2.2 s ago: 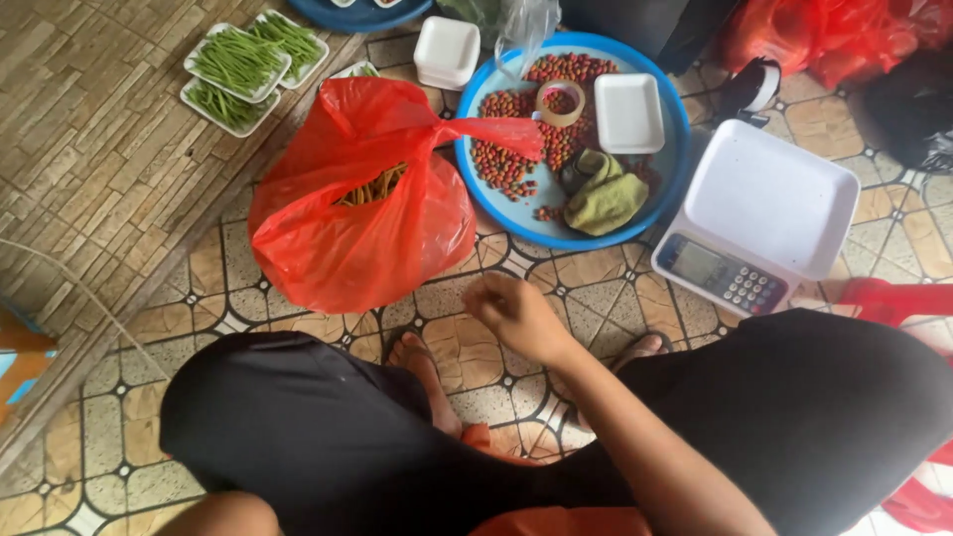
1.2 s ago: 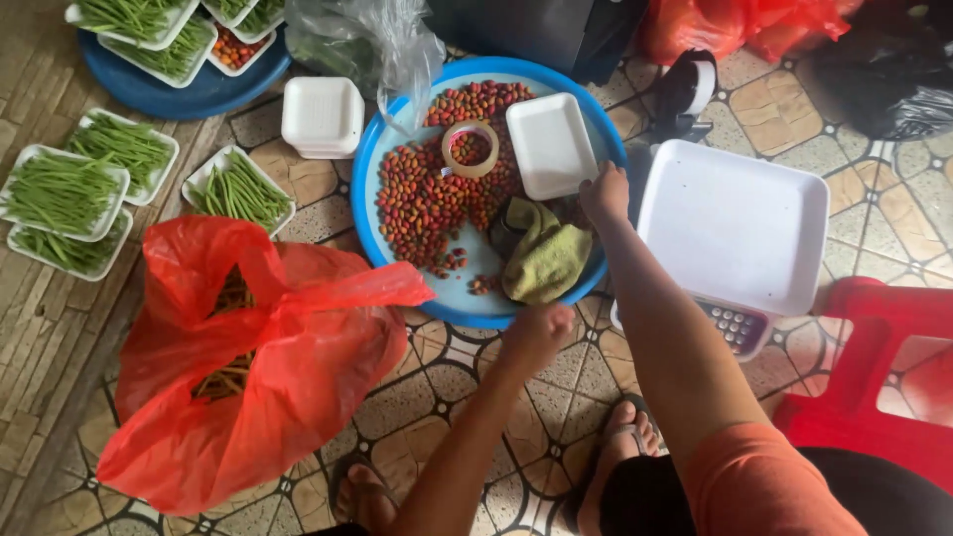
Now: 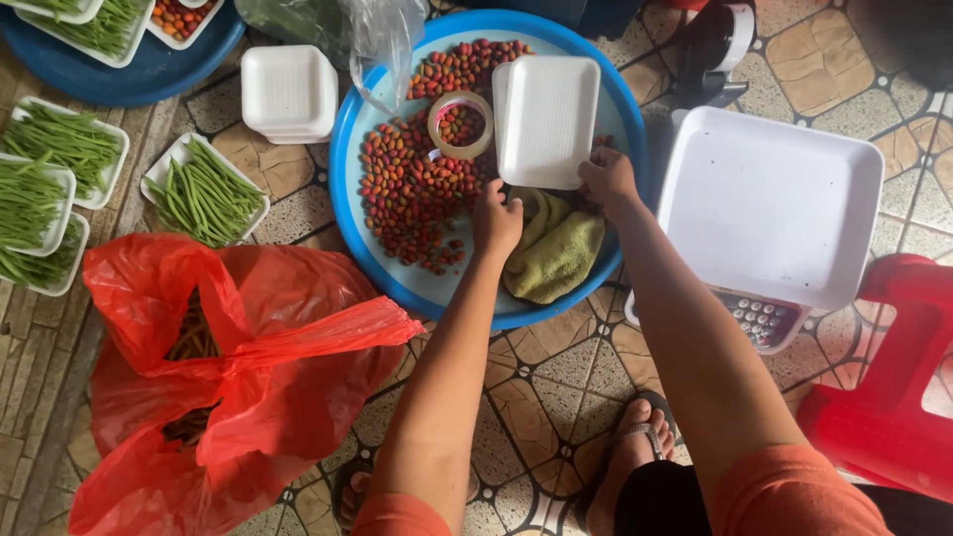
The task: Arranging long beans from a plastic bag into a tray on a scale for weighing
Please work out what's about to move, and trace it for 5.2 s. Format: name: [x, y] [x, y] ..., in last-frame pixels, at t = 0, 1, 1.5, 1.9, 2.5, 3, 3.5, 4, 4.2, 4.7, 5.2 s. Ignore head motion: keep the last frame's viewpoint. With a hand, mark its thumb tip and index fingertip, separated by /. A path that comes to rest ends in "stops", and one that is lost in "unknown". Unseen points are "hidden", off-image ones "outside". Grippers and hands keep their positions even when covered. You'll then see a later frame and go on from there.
white foam tray: [548, 121] [727, 209] [674, 281] stops
red plastic bag of long beans: [231, 387] [231, 387] [181, 398] [252, 358] [300, 433] [293, 415] [274, 417] [268, 434] [271, 424] outside [220, 499]
bunch of green long beans: hidden hidden hidden hidden hidden hidden hidden hidden hidden outside [297, 383]
left hand: [517, 203]/[498, 182] [520, 312]/[526, 300] [238, 451]/[206, 399] [285, 500]/[299, 474] [376, 470]/[377, 454] [188, 465]/[130, 450] [184, 474]/[161, 468] [268, 430]/[261, 416] [308, 419]/[303, 405] outside [329, 514]/[334, 496]
right hand: [583, 170]/[583, 168] [740, 175]/[783, 155] [235, 495]/[137, 491] [398, 354]/[401, 345] [372, 448]/[398, 414] [369, 444]/[353, 396] [384, 353]/[378, 300] [345, 407]/[331, 386] [356, 392]/[342, 387] [262, 506]/[240, 489] [312, 399]/[309, 403]

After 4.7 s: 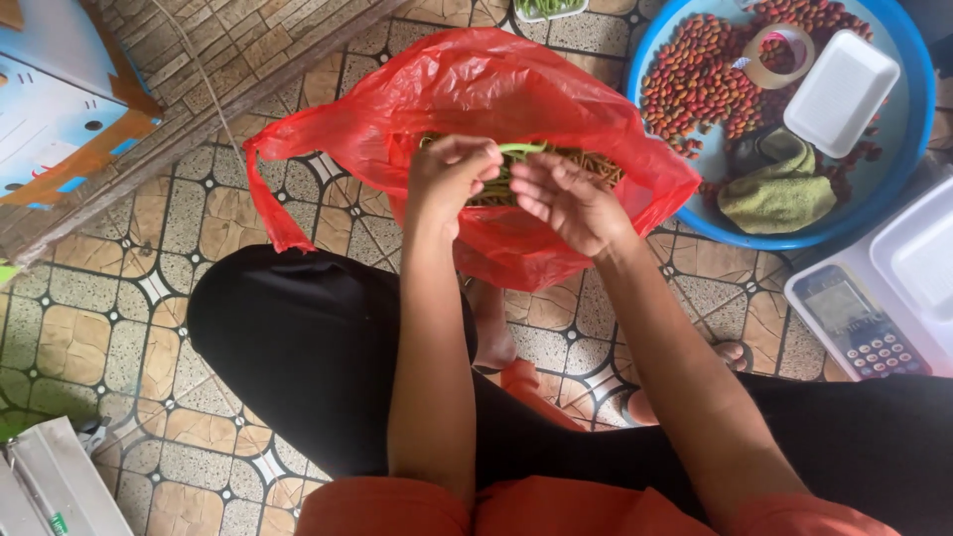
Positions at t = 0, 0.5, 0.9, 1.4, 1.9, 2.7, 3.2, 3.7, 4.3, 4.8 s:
bunch of green long beans: [509, 149] [620, 117] [674, 138] [626, 150] [588, 158] [660, 148] [593, 155] [611, 158] [621, 160] [674, 156]
left hand: [496, 153]/[492, 148] [520, 242]/[516, 240] [511, 264]/[501, 242] [524, 181]/[526, 173] [549, 113]/[549, 99] [546, 165]/[551, 152] [585, 114]/[588, 91] [530, 174]/[530, 173] [590, 175]/[591, 169] [565, 186]/[565, 186]
right hand: [554, 172]/[533, 155] [618, 137]/[604, 143] [668, 139]/[656, 142] [621, 142]/[604, 143] [596, 143]/[566, 143] [688, 116]/[657, 107] [613, 132]/[570, 136] [618, 142]/[600, 133] [644, 121]/[617, 121] [702, 123]/[667, 117]

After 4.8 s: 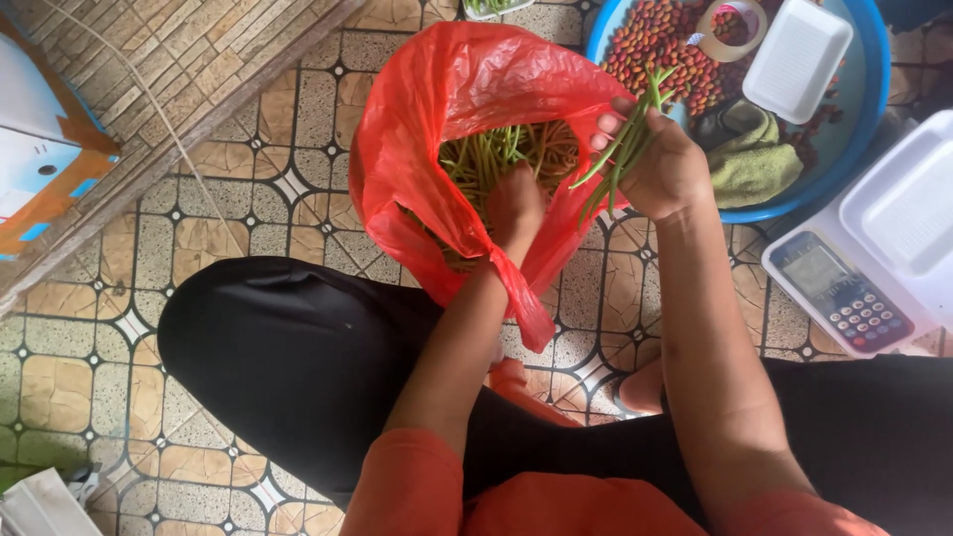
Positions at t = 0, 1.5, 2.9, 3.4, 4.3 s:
red plastic bag of long beans: [482, 161] [482, 161] [464, 173] [464, 163] [466, 163]
bunch of green long beans: [628, 143] [592, 156] [573, 166] [603, 154] [610, 154]
left hand: [531, 182]/[531, 182] [504, 169]/[491, 176] [369, 142]/[328, 79] [398, 128]/[381, 98] [504, 164]/[467, 153]
right hand: [652, 107]/[616, 105] [596, 129]/[572, 129] [587, 133]/[553, 134] [586, 139]/[586, 137] [594, 133]/[585, 128]

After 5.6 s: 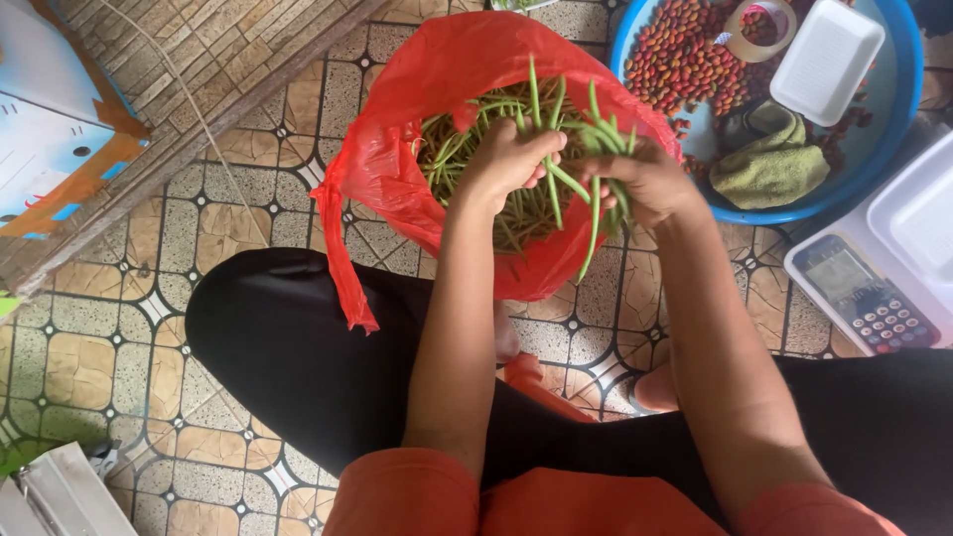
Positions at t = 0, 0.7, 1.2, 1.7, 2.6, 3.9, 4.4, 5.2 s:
bunch of green long beans: [610, 161] [693, 143] [635, 179] [621, 175] [647, 140] [629, 149] [662, 128] [695, 104]
left hand: [564, 136]/[555, 155] [573, 126]/[572, 135] [554, 206]/[537, 215] [571, 119]/[563, 153] [561, 139]/[564, 132] [620, 152]/[589, 161] [541, 135]/[595, 133] [511, 136]/[513, 143]
right hand: [583, 157]/[592, 159] [680, 120]/[673, 96] [627, 145]/[599, 151] [606, 174]/[579, 169] [664, 106]/[647, 97] [628, 119]/[614, 111] [676, 90]/[674, 81] [657, 100]/[666, 75]

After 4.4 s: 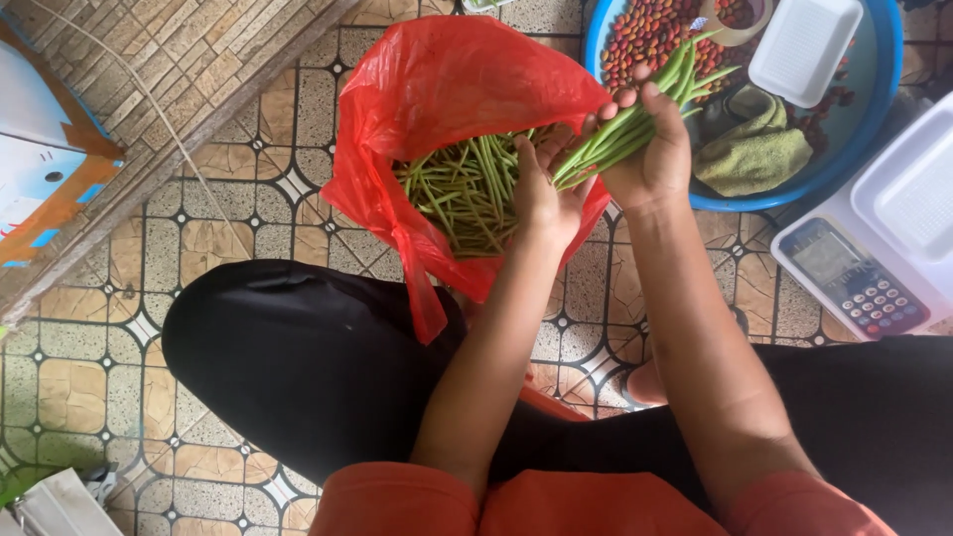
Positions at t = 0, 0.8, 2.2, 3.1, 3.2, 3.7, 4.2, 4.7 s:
bunch of green long beans: [633, 122] [664, 96] [589, 143] [679, 92] [677, 86] [602, 121] [587, 146] [594, 141]
left hand: [515, 134]/[570, 129] [486, 136]/[489, 142] [543, 136]/[545, 132] [514, 138]/[520, 149] [515, 139]/[522, 149] [507, 120]/[513, 106] [556, 117]/[569, 119] [566, 137]/[575, 122]
right hand: [644, 82]/[643, 73] [625, 94]/[632, 68] [571, 129]/[567, 121] [638, 86]/[640, 65] [627, 92]/[620, 81] [556, 139]/[561, 130] [603, 103]/[571, 108] [637, 95]/[570, 109]

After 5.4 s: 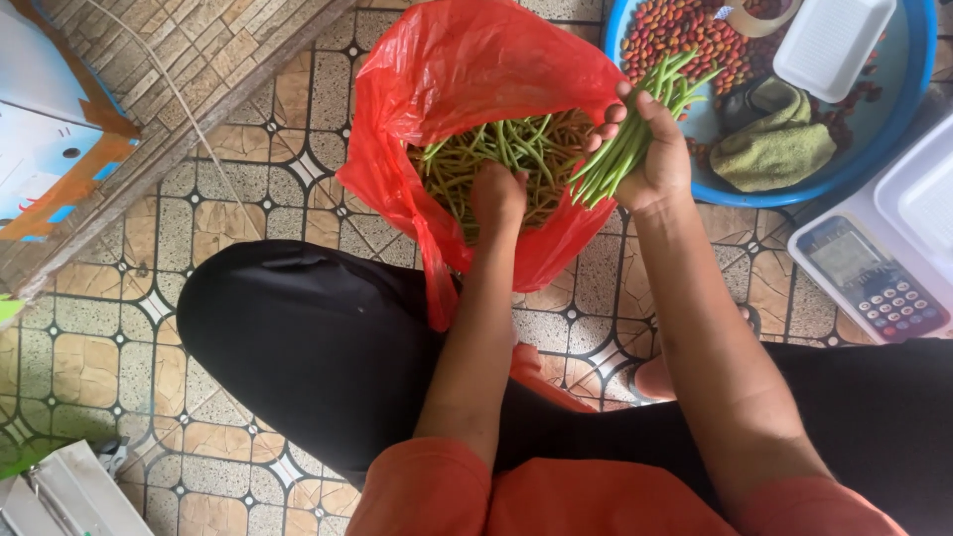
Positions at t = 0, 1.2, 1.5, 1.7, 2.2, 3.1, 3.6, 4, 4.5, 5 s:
bunch of green long beans: [633, 134] [595, 154] [604, 148] [615, 143] [573, 166] [587, 152] [565, 165] [567, 156] [591, 147] [564, 162]
left hand: [521, 169]/[500, 180] [470, 168]/[466, 154] [472, 161]/[467, 152] [490, 136]/[485, 128] [535, 102]/[539, 98] [520, 141]/[521, 123] [471, 135]/[473, 133] [462, 183]/[433, 179] [504, 145]/[501, 137] [502, 131]/[503, 110]
right hand: [635, 92]/[622, 87] [574, 145]/[571, 145] [587, 135]/[580, 134] [600, 126]/[592, 128] [565, 147]/[541, 150] [573, 139]/[565, 139] [548, 155]/[542, 158] [550, 158]/[547, 155] [574, 139]/[566, 141] [547, 162]/[540, 149]

